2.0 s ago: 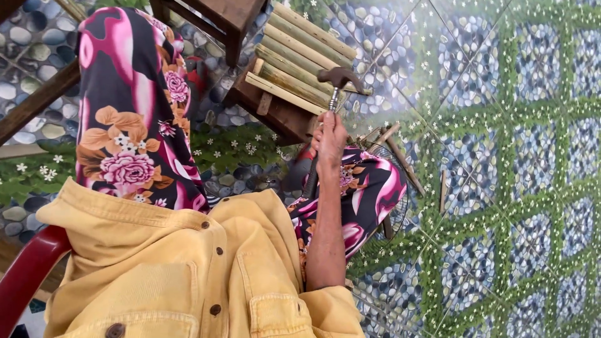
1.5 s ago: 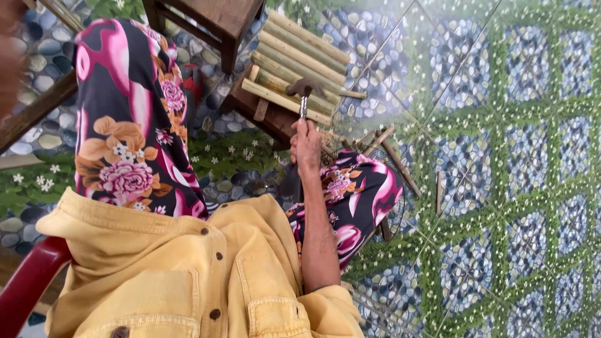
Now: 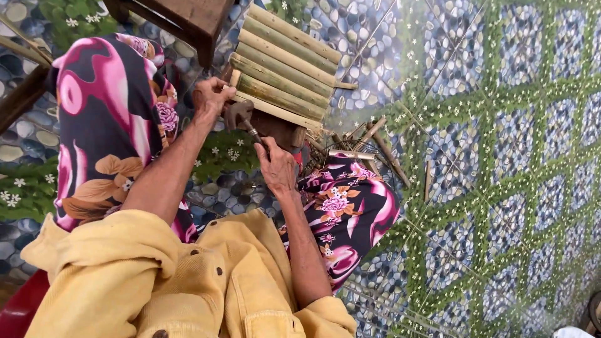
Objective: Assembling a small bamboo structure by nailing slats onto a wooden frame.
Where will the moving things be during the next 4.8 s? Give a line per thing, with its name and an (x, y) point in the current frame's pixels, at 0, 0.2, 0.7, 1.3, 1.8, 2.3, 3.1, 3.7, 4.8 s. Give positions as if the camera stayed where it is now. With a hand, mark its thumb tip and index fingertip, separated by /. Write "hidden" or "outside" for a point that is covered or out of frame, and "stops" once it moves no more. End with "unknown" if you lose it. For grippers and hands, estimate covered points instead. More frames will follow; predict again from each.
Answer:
claw hammer with black grip: (260, 141) (259, 138) (259, 141) (263, 138) (269, 134) (267, 133) (270, 136) (270, 135) (275, 134)
right hand: (258, 144)/(261, 145) (257, 142)/(261, 141) (256, 145)/(259, 144) (260, 141)/(265, 141) (270, 139)/(273, 140) (266, 137)/(267, 140) (269, 141)/(267, 145) (267, 139)/(266, 145) (273, 138)/(275, 146)

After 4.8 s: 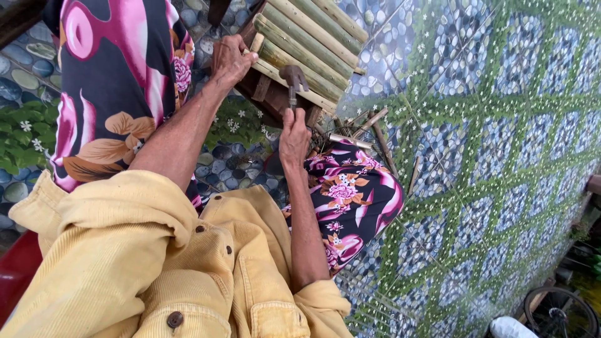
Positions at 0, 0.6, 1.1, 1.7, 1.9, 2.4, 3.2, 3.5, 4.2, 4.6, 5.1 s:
claw hammer with black grip: (292, 108) (293, 110) (285, 103) (292, 100) (288, 98) (286, 103) (354, 121) (414, 133) (436, 129) (428, 123) (427, 118)
left hand: (254, 56)/(244, 55) (251, 56)/(243, 53) (253, 55)/(245, 53) (254, 54)/(245, 51) (254, 55)/(245, 52) (254, 57)/(246, 55) (234, 29)/(235, 23) outside (337, 72)/(333, 57) (294, 86)/(322, 66) (288, 79)/(319, 56)
right hand: (290, 112)/(290, 121) (289, 115)/(289, 126) (283, 108)/(282, 113) (288, 106)/(288, 114) (284, 101)/(287, 112) (281, 107)/(284, 114) (358, 116)/(340, 124) (428, 131)/(404, 128) (450, 123)/(434, 121) (439, 117)/(425, 115) (435, 111)/(421, 111)

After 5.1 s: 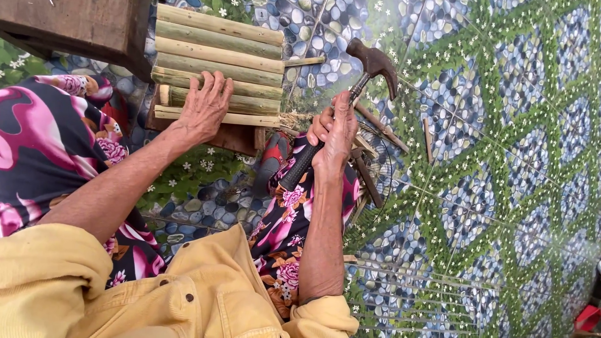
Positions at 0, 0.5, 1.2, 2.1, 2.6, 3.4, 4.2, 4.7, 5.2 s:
claw hammer with black grip: (342, 107) (344, 107) (338, 106) (332, 105) (325, 110) (316, 111) stops
left hand: (210, 115)/(226, 81) (197, 122)/(218, 87) (198, 117)/(218, 88) (215, 155)/(220, 125) (206, 130)/(222, 104) (214, 126)/(221, 107) (224, 153)/(228, 128) (211, 161)/(224, 133) (210, 197)/(209, 197)
right hand: (346, 97)/(331, 102) (346, 97)/(331, 102) (339, 94)/(326, 104) (336, 93)/(322, 104) (328, 89)/(318, 105) (315, 88)/(308, 108) (321, 90)/(312, 106) (317, 94)/(309, 106) (317, 96)/(307, 102)

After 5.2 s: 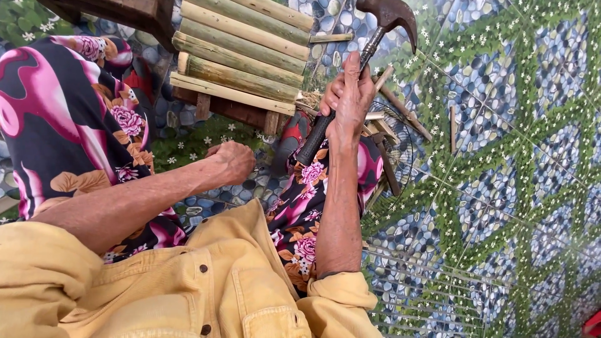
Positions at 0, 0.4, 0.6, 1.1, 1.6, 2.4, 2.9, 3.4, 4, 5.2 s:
left hand: (233, 166)/(232, 166) (236, 172)/(236, 163) (239, 184)/(247, 169) (241, 179)/(249, 167) (245, 177)/(256, 161) (261, 173)/(262, 164) (259, 169)/(261, 163) (259, 169)/(260, 163) (258, 168)/(264, 158) (260, 165)/(266, 155)

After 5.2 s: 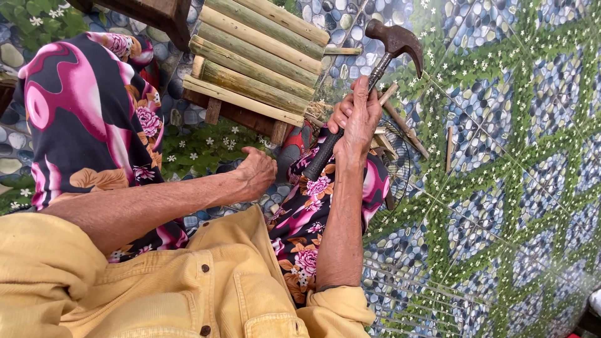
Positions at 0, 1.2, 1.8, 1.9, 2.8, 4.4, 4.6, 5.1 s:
claw hammer with black grip: (362, 96) (384, 102) (386, 101) (385, 101) (378, 100) (371, 99) (370, 97) (360, 96)
left hand: (265, 172)/(271, 163) (259, 150)/(270, 133) (252, 129)/(263, 114) (249, 123)/(256, 113) (268, 27)/(251, 34) outside/(233, 11) outside/(232, 10) outside/(240, 11)
right hand: (364, 80)/(350, 90) (389, 89)/(374, 93) (387, 91)/(372, 93) (387, 91)/(373, 92) (381, 89)/(366, 91) (373, 85)/(360, 90) (372, 84)/(359, 90) (363, 82)/(350, 89)

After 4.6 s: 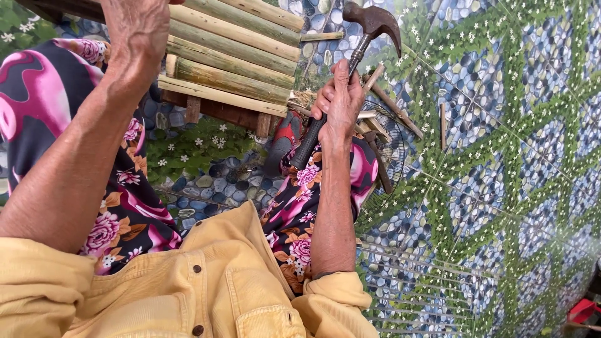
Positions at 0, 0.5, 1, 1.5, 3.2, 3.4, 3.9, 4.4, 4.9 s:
claw hammer with black grip: (344, 78) (334, 78) (300, 83) (295, 81) hidden hidden hidden hidden hidden
bamboo slat panel on wooden frame: (231, 54) (231, 54) (231, 54) (231, 54) (231, 54) (231, 54) (224, 44) (229, 43) (237, 26)
left hand: outside/(192, 1) outside/(198, 1) outside/(193, 1) outside outside outside outside outside outside
right hand: (344, 64)/(332, 72) (334, 63)/(324, 71) (294, 69)/(287, 79) (286, 66)/(281, 76) unknown

